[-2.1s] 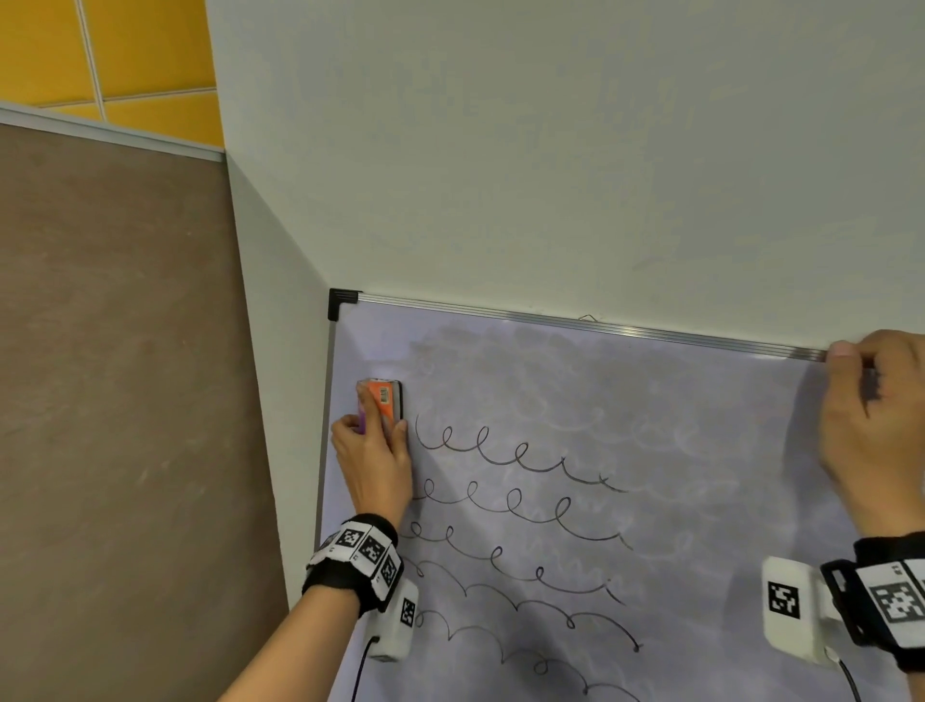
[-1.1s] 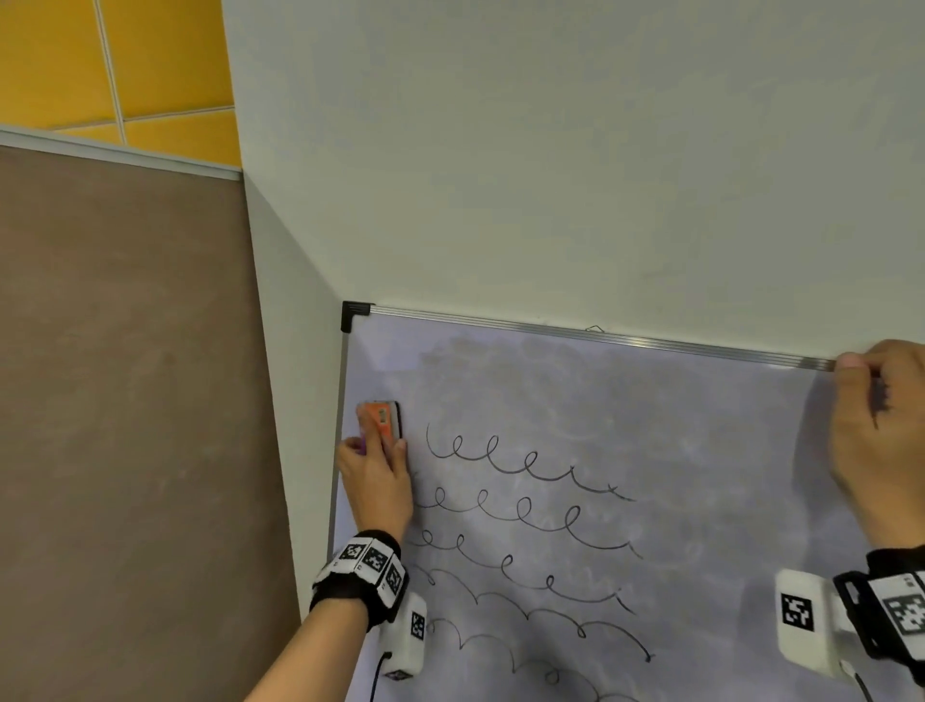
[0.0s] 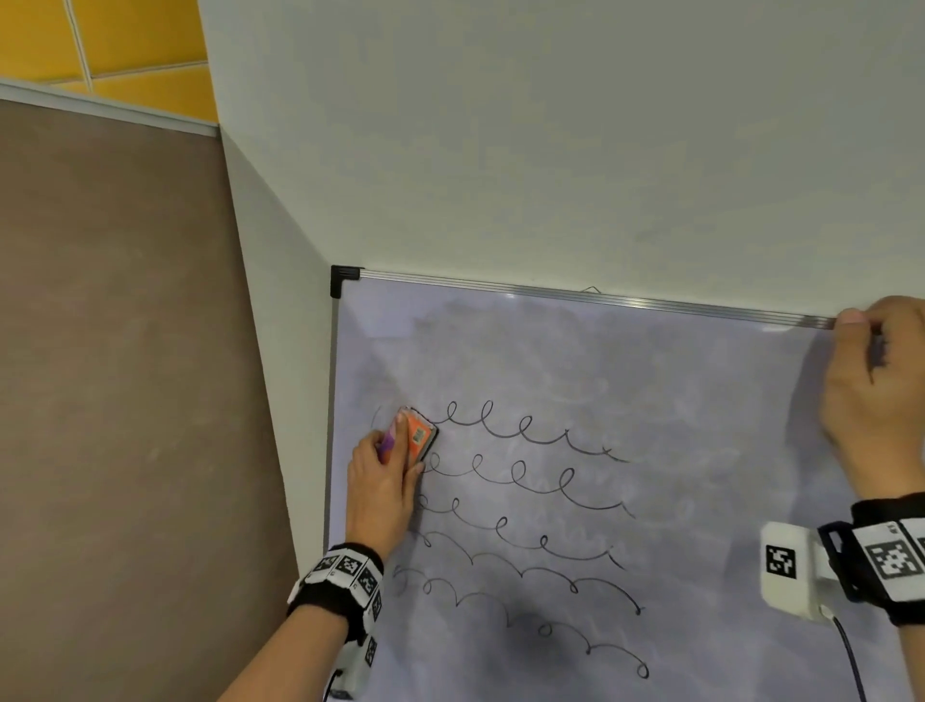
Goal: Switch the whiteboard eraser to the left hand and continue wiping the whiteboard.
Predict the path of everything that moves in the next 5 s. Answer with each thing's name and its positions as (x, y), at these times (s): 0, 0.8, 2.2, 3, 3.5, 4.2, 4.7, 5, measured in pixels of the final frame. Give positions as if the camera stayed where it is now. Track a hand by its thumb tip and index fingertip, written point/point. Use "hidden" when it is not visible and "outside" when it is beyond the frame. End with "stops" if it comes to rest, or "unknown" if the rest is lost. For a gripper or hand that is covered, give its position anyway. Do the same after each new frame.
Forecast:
orange and purple whiteboard eraser: (405, 441) (392, 420) (480, 440) (503, 412) (501, 401) (578, 486) (612, 488) (518, 419)
left hand: (420, 463)/(397, 414) (412, 435)/(381, 393) (485, 461)/(487, 416) (510, 431)/(509, 387) (512, 422)/(500, 376) (572, 506)/(598, 468) (593, 498)/(631, 466) (529, 439)/(520, 393)
right hand: (863, 304)/(849, 333) (863, 310)/(842, 341) (856, 317)/(843, 337) stops

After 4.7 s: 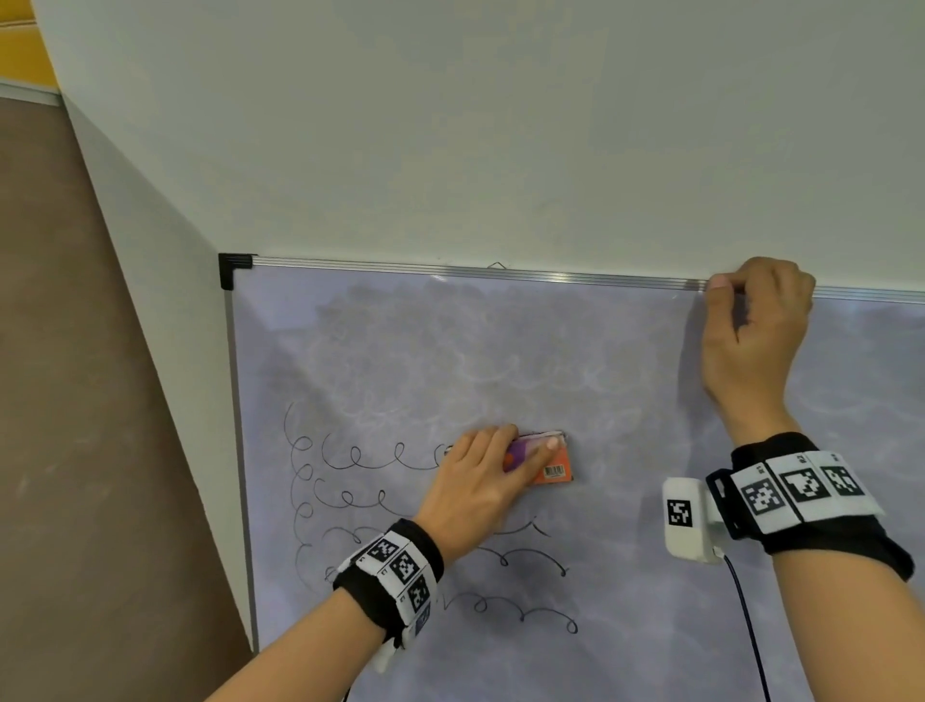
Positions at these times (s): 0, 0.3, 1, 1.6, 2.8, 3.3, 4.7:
orange and purple whiteboard eraser: (529, 459) (435, 401) (463, 439) (458, 478) (526, 514) (570, 538) (522, 528)
left hand: (512, 471)/(546, 436) (447, 421)/(435, 375) (472, 455)/(475, 411) (463, 495)/(475, 457) (510, 522)/(558, 500) (554, 540)/(602, 528) (503, 532)/(540, 507)

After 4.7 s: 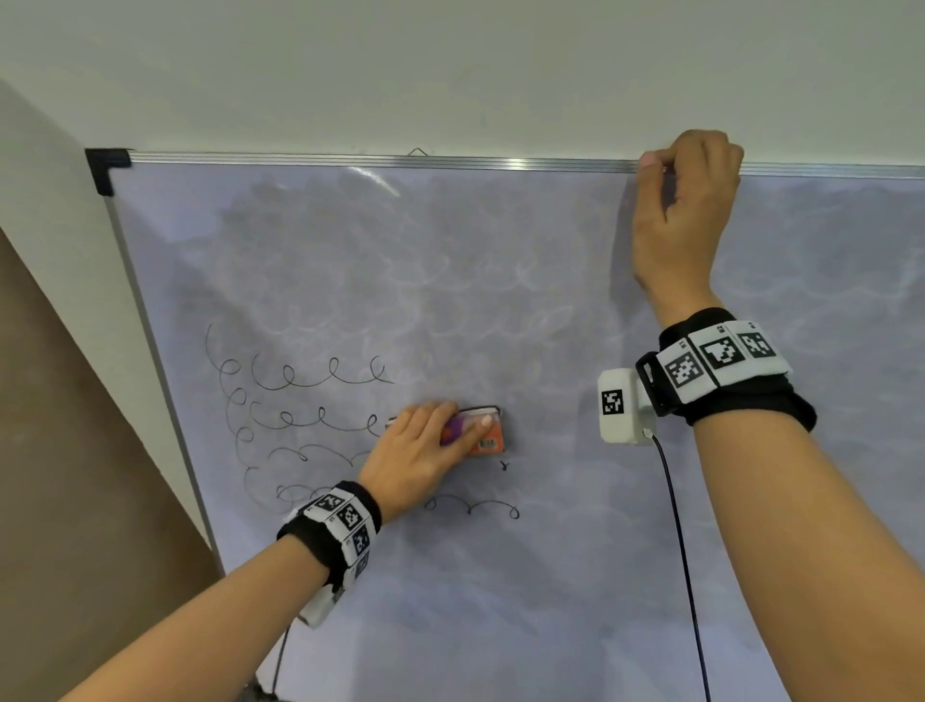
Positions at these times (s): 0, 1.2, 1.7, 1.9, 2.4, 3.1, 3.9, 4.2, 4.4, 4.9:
orange and purple whiteboard eraser: (462, 431) (461, 458) (414, 428) (425, 480) (253, 370) (204, 363) (221, 382) (218, 380) (223, 406) (269, 413)
left hand: (444, 436)/(479, 410) (441, 466)/(480, 447) (393, 441)/(425, 407) (402, 479)/(446, 470) (274, 385)/(246, 345) (231, 376)/(178, 334) (244, 395)/(201, 357) (241, 396)/(205, 357) (242, 425)/(219, 386) (278, 433)/(279, 391)
right hand: (657, 156)/(649, 177) (659, 160)/(650, 181) (659, 160)/(650, 179) (661, 158)/(652, 177) (658, 163)/(650, 181) (666, 153)/(658, 182) (653, 142)/(648, 180) (649, 134)/(639, 171) unknown

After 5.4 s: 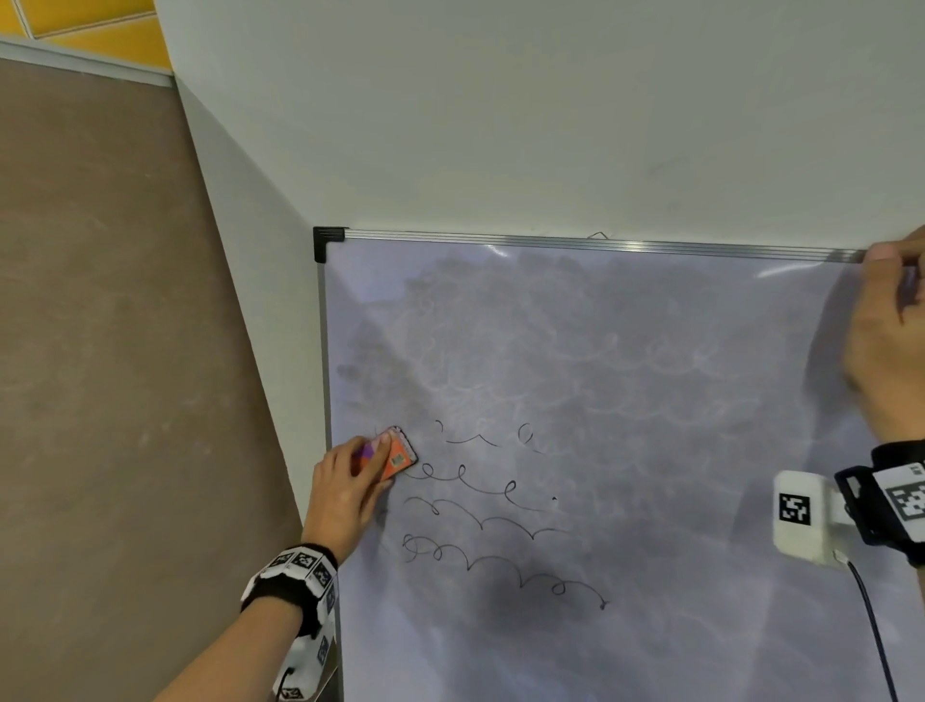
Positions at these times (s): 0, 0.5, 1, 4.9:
orange and purple whiteboard eraser: (380, 456) (451, 438) (470, 474) hidden
left hand: (389, 473)/(387, 436) (449, 454)/(460, 416) (471, 494)/(484, 456) unknown

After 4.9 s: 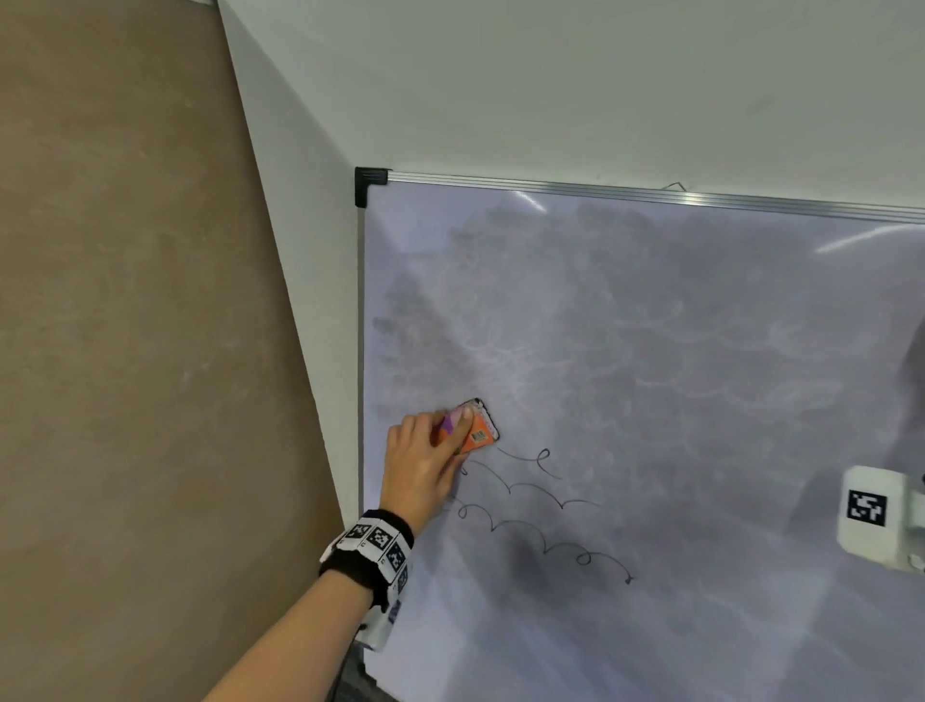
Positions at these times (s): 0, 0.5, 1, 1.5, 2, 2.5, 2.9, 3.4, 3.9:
orange and purple whiteboard eraser: hidden hidden (516, 463) (525, 526) (558, 535) (622, 506) (602, 594) (569, 578) (533, 506)

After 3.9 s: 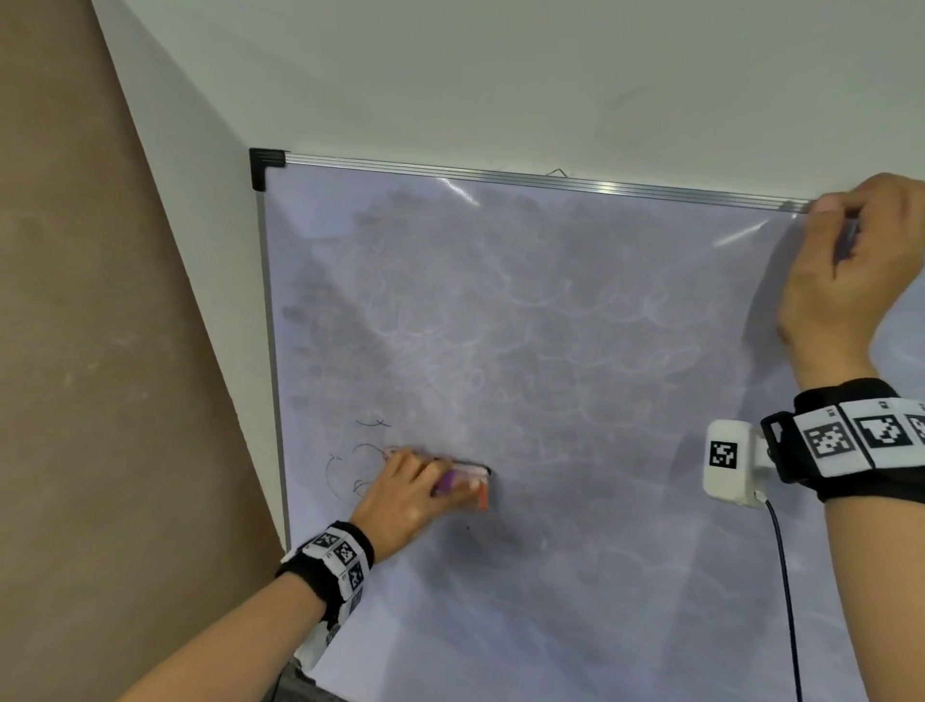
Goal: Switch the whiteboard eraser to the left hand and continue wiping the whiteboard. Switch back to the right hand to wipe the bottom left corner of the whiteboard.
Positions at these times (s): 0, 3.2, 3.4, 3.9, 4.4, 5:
orange and purple whiteboard eraser: (452, 482) hidden (360, 449) (352, 435) (382, 441) (410, 508)

